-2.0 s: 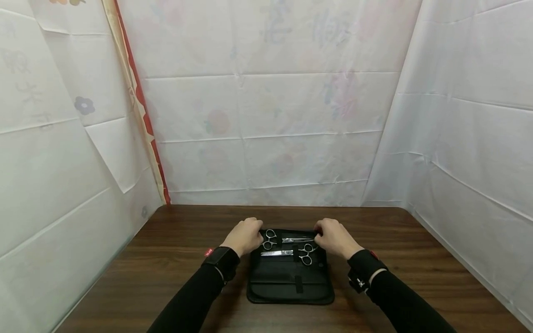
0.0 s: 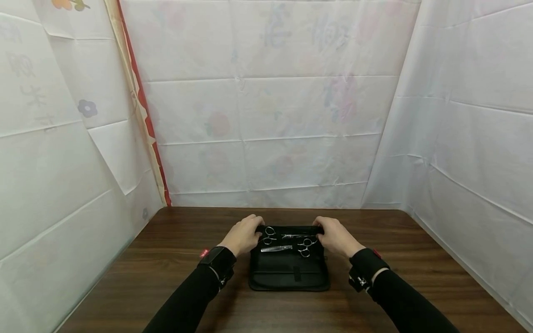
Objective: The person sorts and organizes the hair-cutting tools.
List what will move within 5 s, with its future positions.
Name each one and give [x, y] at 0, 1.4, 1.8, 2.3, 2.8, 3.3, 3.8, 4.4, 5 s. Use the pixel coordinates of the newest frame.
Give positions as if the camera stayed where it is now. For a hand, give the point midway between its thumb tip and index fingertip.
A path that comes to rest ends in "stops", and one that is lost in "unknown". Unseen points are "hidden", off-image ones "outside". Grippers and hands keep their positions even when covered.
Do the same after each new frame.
left hand: [256, 231] [255, 233] [255, 233] [256, 234] [260, 239] [261, 246] [262, 254] [264, 263] [263, 262]
right hand: [308, 233] [309, 234] [309, 232] [308, 233] [304, 238] [305, 246] [305, 253] [302, 262] [302, 262]

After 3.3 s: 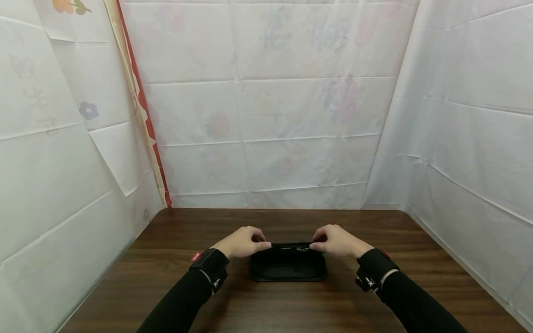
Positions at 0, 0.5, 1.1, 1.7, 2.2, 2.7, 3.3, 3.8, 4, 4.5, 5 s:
left hand: [261, 247] [262, 254] [264, 263] stops
right hand: [304, 246] [305, 254] [302, 262] [302, 263] [300, 261] [300, 262] [307, 259] [316, 251] stops

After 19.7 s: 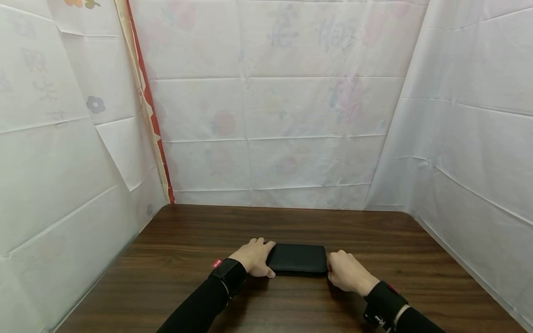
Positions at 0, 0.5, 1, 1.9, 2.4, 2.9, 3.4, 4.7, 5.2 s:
right hand: [326, 279] [326, 278] [326, 279] [327, 277] [326, 276] [326, 276] [325, 277] [325, 278] [315, 282]

